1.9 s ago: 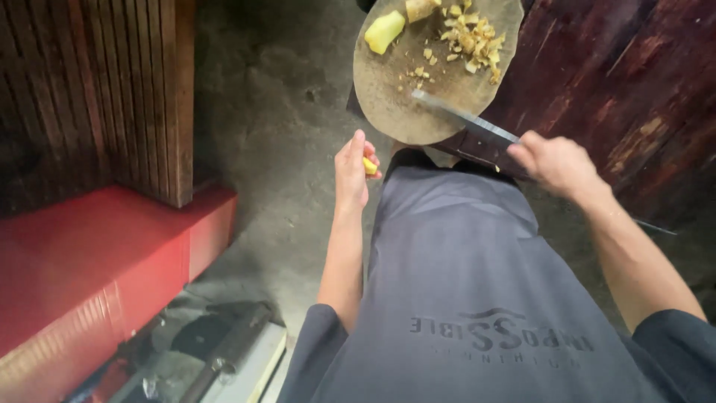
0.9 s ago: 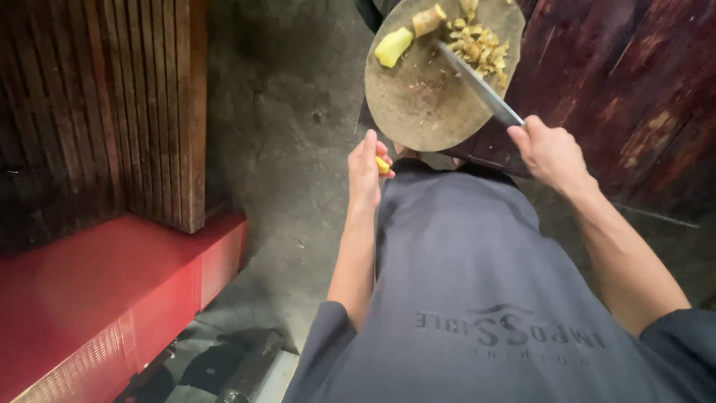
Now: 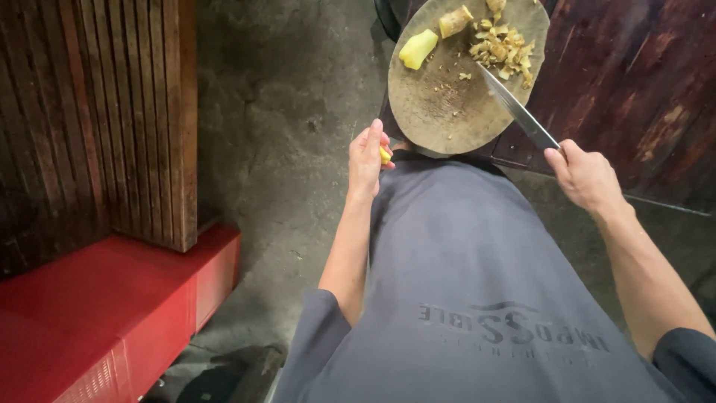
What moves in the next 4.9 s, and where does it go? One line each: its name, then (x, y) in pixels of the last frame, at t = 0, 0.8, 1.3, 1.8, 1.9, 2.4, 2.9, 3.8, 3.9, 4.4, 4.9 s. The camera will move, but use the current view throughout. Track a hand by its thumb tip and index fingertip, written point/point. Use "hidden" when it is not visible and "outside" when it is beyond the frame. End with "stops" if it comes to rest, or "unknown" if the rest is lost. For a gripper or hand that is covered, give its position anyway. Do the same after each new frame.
kitchen knife: (522, 114) (526, 100) (507, 124) (514, 115) (498, 131) (495, 98) (520, 79) (539, 73) (550, 86) (500, 108) (483, 140)
peeled ginger piece: (385, 156) (393, 128) (397, 112) (385, 122) (387, 121) (390, 117) (452, 108) (451, 110) (447, 109) (447, 116) (450, 110)
left hand: (377, 122)/(386, 145) (454, 101)/(429, 89) (411, 106)/(396, 114) (400, 113)/(386, 125) (404, 113)/(388, 124) (420, 108)/(393, 122) (455, 121)/(450, 93) (450, 93)/(443, 81) (453, 125)/(443, 97) (454, 135)/(440, 103) (438, 118)/(449, 112)
right hand: (549, 152)/(566, 164) (554, 146)/(560, 137) (541, 148)/(560, 157) (551, 143)/(571, 150) (535, 147)/(557, 153) (525, 126)/(543, 132) (549, 116)/(563, 125) (552, 126)/(565, 96) (555, 126)/(565, 98) (519, 154)/(527, 150) (530, 182)/(528, 184)

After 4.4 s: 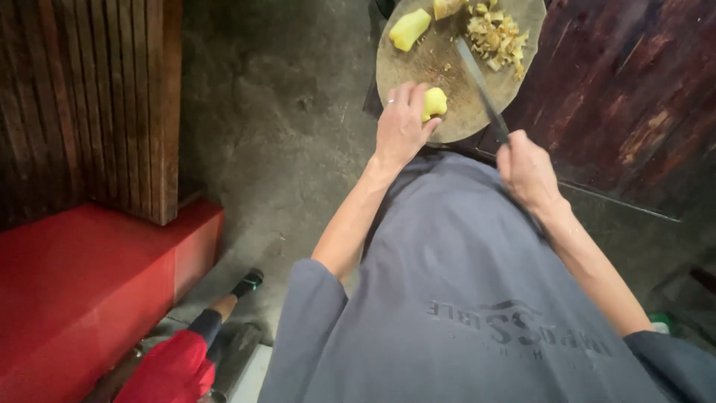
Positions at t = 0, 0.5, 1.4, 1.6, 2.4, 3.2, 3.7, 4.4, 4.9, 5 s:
kitchen knife: (487, 98) (467, 130) (462, 127) (461, 129) (464, 104) (462, 125) (457, 120) (454, 114) (449, 113) (448, 109)
peeled ginger piece: (432, 103) (435, 100) (432, 105) (433, 105) (446, 108) (436, 106) stops
left hand: (438, 123)/(425, 88) (422, 105)/(434, 99) (436, 113)/(434, 102) (435, 114)/(435, 103) (452, 125)/(449, 108) (437, 117)/(441, 104) (436, 119)/(439, 106) stops
right hand: (502, 147)/(509, 144) (509, 177)/(508, 179) (498, 172)/(504, 172) (494, 174)/(498, 171) (500, 154)/(500, 150) (490, 165)/(497, 164) (483, 155)/(493, 158) (478, 146)/(490, 148) (478, 145)/(486, 145) (475, 140)/(486, 142)

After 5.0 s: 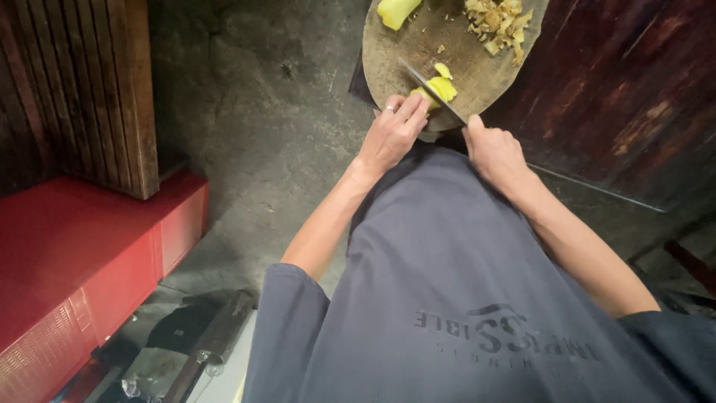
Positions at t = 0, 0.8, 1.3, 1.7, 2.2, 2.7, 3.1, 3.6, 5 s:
kitchen knife: (439, 97) (438, 97) (440, 110) (445, 97) (444, 95) (525, 80) (502, 88) (476, 88) (470, 103)
bunch of ginger slices: (443, 87) (443, 87) (443, 87) (447, 87) (452, 79) (456, 83) (455, 84) (458, 68) (456, 61)
left hand: (426, 116)/(427, 100) (425, 117)/(425, 102) (422, 114)/(425, 102) (429, 110)/(426, 96) (427, 123)/(425, 102) (451, 73)/(451, 71) (441, 69)/(450, 71) (449, 83)/(454, 65) (438, 75)/(450, 45)
right hand: (465, 133)/(477, 135) (465, 133)/(476, 133) (477, 150)/(480, 146) (464, 134)/(477, 134) (465, 140)/(476, 141) (514, 135)/(514, 148) (500, 143)/(509, 150) (479, 140)/(487, 147) (481, 165)/(495, 166)

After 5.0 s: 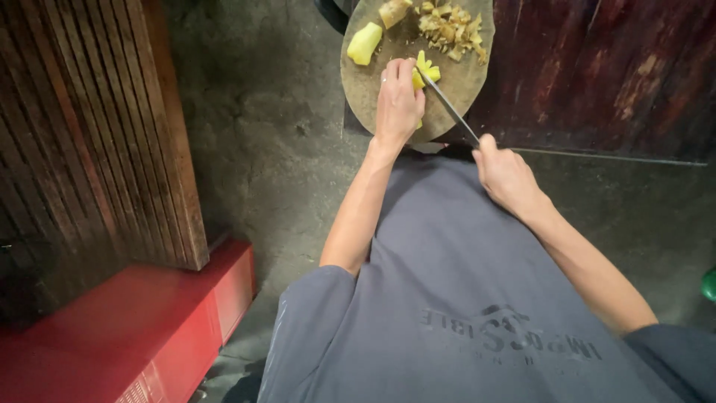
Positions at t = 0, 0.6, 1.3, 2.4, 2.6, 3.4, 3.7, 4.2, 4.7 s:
kitchen knife: (447, 104) (487, 109) (430, 111) (477, 88) (480, 91) (470, 92) (474, 87) (451, 108) (454, 114)
peeled ginger piece: (409, 120) (409, 120) (409, 120) (409, 120) (409, 120) (421, 108) (428, 101) (431, 94) (428, 92)
bunch of ginger slices: (424, 73) (416, 74) (389, 99) (376, 98) stops
left hand: (411, 88)/(414, 61) (386, 89)/(402, 85) (363, 95)/(378, 75) (387, 65)/(390, 74) (404, 33)/(417, 35) (424, 117)/(420, 102) (419, 122)/(426, 97) (433, 103)/(427, 99) (436, 104)/(429, 97)
right hand: (475, 157)/(489, 155) (506, 158)/(524, 161) (462, 151)/(478, 148) (499, 136)/(517, 138) (503, 136)/(520, 140) (498, 133)/(510, 133) (502, 127)/(519, 127) (490, 144)/(503, 146) (491, 155)/(501, 157)

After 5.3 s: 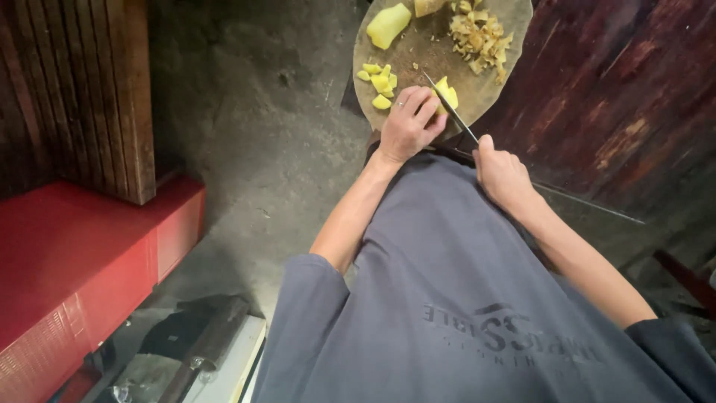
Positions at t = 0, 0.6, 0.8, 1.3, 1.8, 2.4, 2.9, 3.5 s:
kitchen knife: (452, 111) (451, 104) (446, 111) (451, 131) (446, 117) (442, 112) (443, 116) (446, 129)
peeled ginger piece: (439, 102) (430, 104) (429, 102) (426, 102) (422, 102) (424, 100) (422, 101) (419, 105)
left hand: (446, 109)/(440, 99) (428, 112)/(427, 113) (426, 111)/(429, 107) (422, 113)/(428, 111) (422, 113)/(426, 107) (425, 109)/(427, 105) (424, 111)/(427, 107) (416, 110)/(421, 113)
right hand: (474, 155)/(486, 150) (471, 151)/(484, 153) (467, 158)/(480, 160) (478, 182)/(487, 182) (468, 162)/(478, 160) (467, 154)/(475, 155) (474, 162)/(478, 158) (490, 179)/(490, 182)

